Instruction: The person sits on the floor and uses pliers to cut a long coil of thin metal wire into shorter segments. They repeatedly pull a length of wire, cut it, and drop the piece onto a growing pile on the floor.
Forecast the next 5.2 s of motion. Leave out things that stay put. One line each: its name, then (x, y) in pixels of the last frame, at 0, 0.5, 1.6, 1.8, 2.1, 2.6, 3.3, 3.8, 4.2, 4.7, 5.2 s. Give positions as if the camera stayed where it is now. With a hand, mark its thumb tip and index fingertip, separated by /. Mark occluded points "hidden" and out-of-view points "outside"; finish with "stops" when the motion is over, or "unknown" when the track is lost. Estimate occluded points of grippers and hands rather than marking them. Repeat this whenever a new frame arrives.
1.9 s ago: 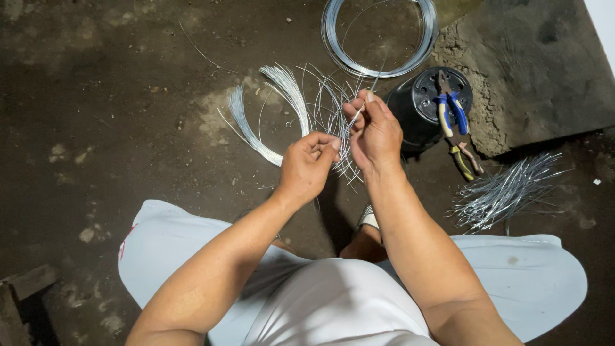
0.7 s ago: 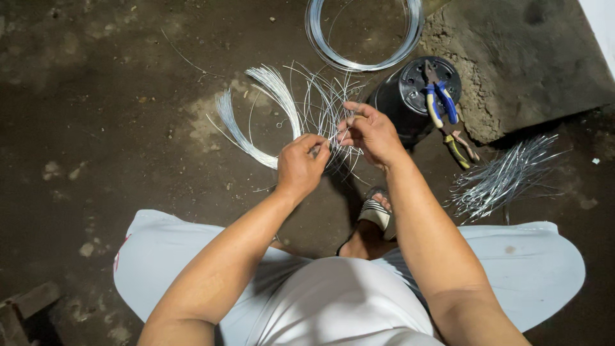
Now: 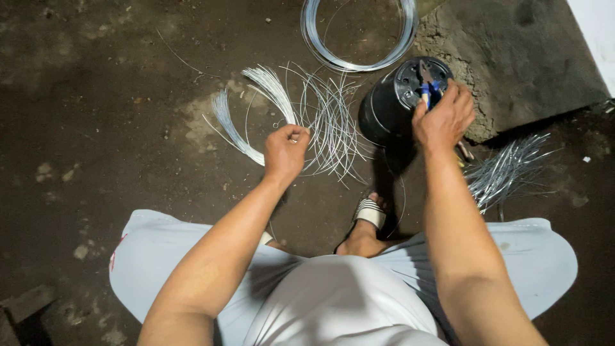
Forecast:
blue and cream handled pliers: (428, 86) (399, 107) (329, 149) (331, 150) (333, 151) (346, 202) (413, 88) (440, 85) (443, 79) (443, 98) (443, 98)
thin curved wire strand: (309, 132) (310, 121) (314, 139) (315, 141) (297, 141) (190, 117) (150, 193) (177, 218) stops
left hand: (306, 131)/(305, 132) (307, 126)/(309, 127) (312, 139)/(314, 143) (315, 141)/(316, 147) (297, 137)/(295, 137) (175, 107)/(176, 110) (123, 154)/(127, 161) (253, 132)/(257, 123) (227, 180)/(231, 172) (306, 223)/(320, 217) unknown
right hand: (420, 102)/(447, 83) (397, 121)/(409, 114) (328, 161)/(333, 165) (332, 161)/(338, 167) (334, 162)/(345, 166) (343, 206)/(353, 213) (408, 101)/(424, 104) (434, 99)/(460, 90) (437, 82)/(453, 74) (332, 128)/(331, 115) (287, 170)/(279, 160)

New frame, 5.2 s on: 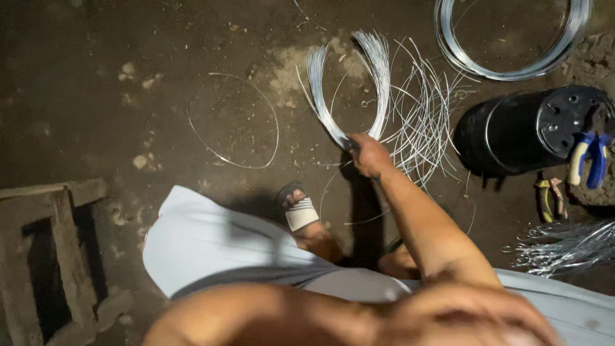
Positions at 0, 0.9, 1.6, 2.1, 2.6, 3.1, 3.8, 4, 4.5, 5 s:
thin curved wire strand: hidden (334, 122) (346, 188) (381, 227) (377, 238) (358, 231) (424, 185) (419, 186) (363, 187) (361, 179)
right hand: (354, 152)/(349, 138) (340, 124)/(340, 114) (406, 216)/(403, 202) (448, 187)/(452, 169) (429, 194)/(426, 179) (378, 219)/(372, 212) (433, 183)/(441, 171) (423, 186)/(436, 167) (367, 203)/(366, 198) (430, 207)/(432, 198)

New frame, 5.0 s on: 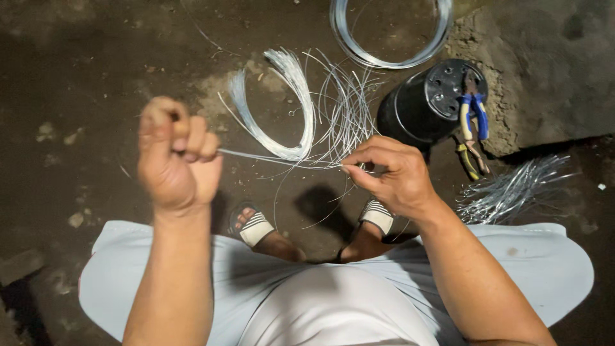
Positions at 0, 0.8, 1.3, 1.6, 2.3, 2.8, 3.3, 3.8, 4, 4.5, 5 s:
thin curved wire strand: (279, 161) (297, 157) (336, 162) (330, 166) (334, 166) (342, 171) (343, 172) (340, 177) (342, 175) (343, 177) (340, 183)
left hand: (160, 117)/(173, 119) (174, 122)/(176, 109) (333, 167)/(328, 155) (327, 165)/(330, 160) (327, 164)/(328, 163) (337, 167)/(335, 175) (337, 170)/(336, 169) (336, 177)/(335, 185) (337, 174)/(336, 183) (340, 179)/(338, 176) (338, 178)/(337, 187)
right hand: (346, 171)/(346, 163) (355, 160)/(353, 161) (341, 163)/(339, 164) (336, 169)/(335, 168) (340, 168)/(338, 170) (350, 181)/(351, 170) (354, 172)/(349, 178) (348, 189)/(350, 181) (348, 187)/(350, 178) (352, 176)/(347, 181) (347, 185)/(352, 181)

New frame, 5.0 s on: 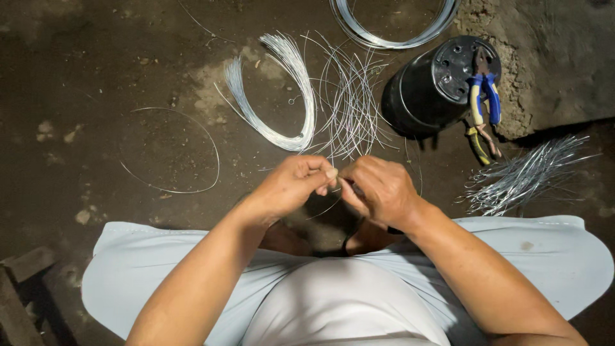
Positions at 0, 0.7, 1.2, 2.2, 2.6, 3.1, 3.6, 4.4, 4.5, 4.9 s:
thin curved wire strand: (181, 192) (181, 192) (181, 192) (164, 108) (271, 108) (237, 159) (252, 175) (258, 163) (249, 159) (235, 146)
thin curved wire strand: (337, 178) (356, 162) (437, 112) (379, 115) (374, 110) (427, 81) (373, 108) (332, 151) (355, 140) (342, 152)
left hand: (335, 173)/(335, 182) (338, 172)/(348, 159) (245, 134)/(255, 127) (182, 120)/(178, 120) (282, 127)/(287, 116) (290, 179)/(309, 161) (328, 184)/(334, 171) (243, 108)/(256, 109) (228, 104)/(241, 104) (222, 106)/(231, 109)
right hand: (343, 179)/(348, 175) (365, 162)/(378, 173) (472, 114)/(477, 124) (386, 112)/(388, 113) (384, 108)/(376, 114) (431, 94)/(424, 97) (378, 116)/(374, 121) (348, 159)/(337, 148) (365, 148)/(356, 141) (357, 160)/(350, 155)

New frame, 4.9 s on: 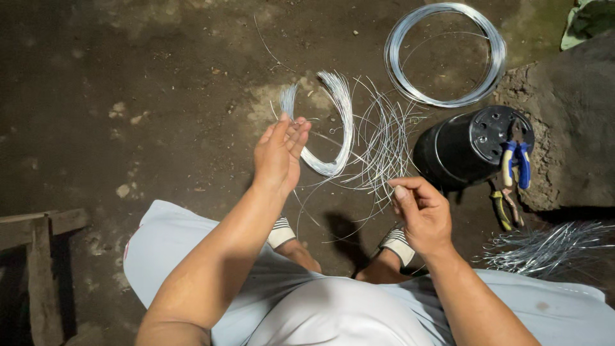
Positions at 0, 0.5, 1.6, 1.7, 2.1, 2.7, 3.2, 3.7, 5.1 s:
thin curved wire strand: (336, 146) (360, 153) (306, 138) (301, 145) (308, 175) (310, 171) (334, 181) (372, 153) (294, 160)
thin curved wire strand: (384, 180) (390, 171) (345, 193) (342, 196) (339, 197) (322, 178) (338, 190) (372, 158) (317, 174)
left hand: (284, 117)/(290, 121) (311, 132)/(315, 134) (278, 114)/(290, 109) (267, 107)/(279, 99) (268, 107)/(283, 93) (282, 118)/(298, 119) (303, 117)/(318, 115) (353, 144)/(366, 153) (217, 95)/(225, 91)
right hand: (398, 190)/(391, 184) (394, 183)/(391, 170) (355, 213)/(358, 207) (355, 215)/(359, 211) (354, 218)/(363, 215) (361, 210)/(366, 198) (345, 201)/(334, 205) (392, 164)/(403, 129) (353, 195)/(347, 187)

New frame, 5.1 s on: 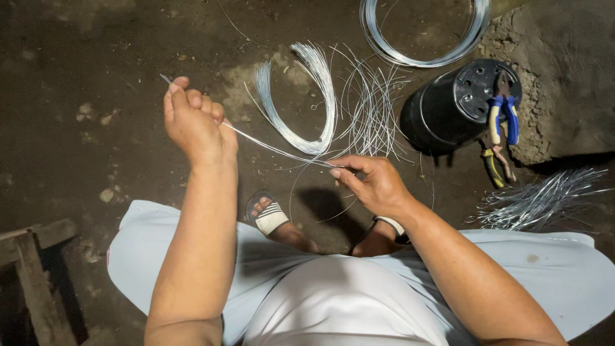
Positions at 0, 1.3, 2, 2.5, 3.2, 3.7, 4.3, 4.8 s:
thin curved wire strand: (266, 147) (352, 180) (350, 163) (353, 162) (346, 161) (344, 162) (362, 180) (355, 166)
thin curved wire strand: (296, 158) (356, 179) (363, 162) (363, 161) (350, 165) (353, 165) (365, 172) (360, 168)
left hand: (176, 86)/(185, 81) (346, 184)/(345, 178) (353, 167)/(356, 159) (349, 165)/(351, 159) (346, 161)/(346, 153) (350, 165)/(354, 163) (354, 186)/(359, 179) (346, 170)/(351, 161)
right hand: (336, 175)/(329, 167) (357, 176)/(355, 184) (374, 164)/(369, 159) (371, 163)/(367, 152) (362, 187)/(353, 170) (359, 173)/(348, 171) (373, 166)/(365, 169) (369, 182)/(368, 183)

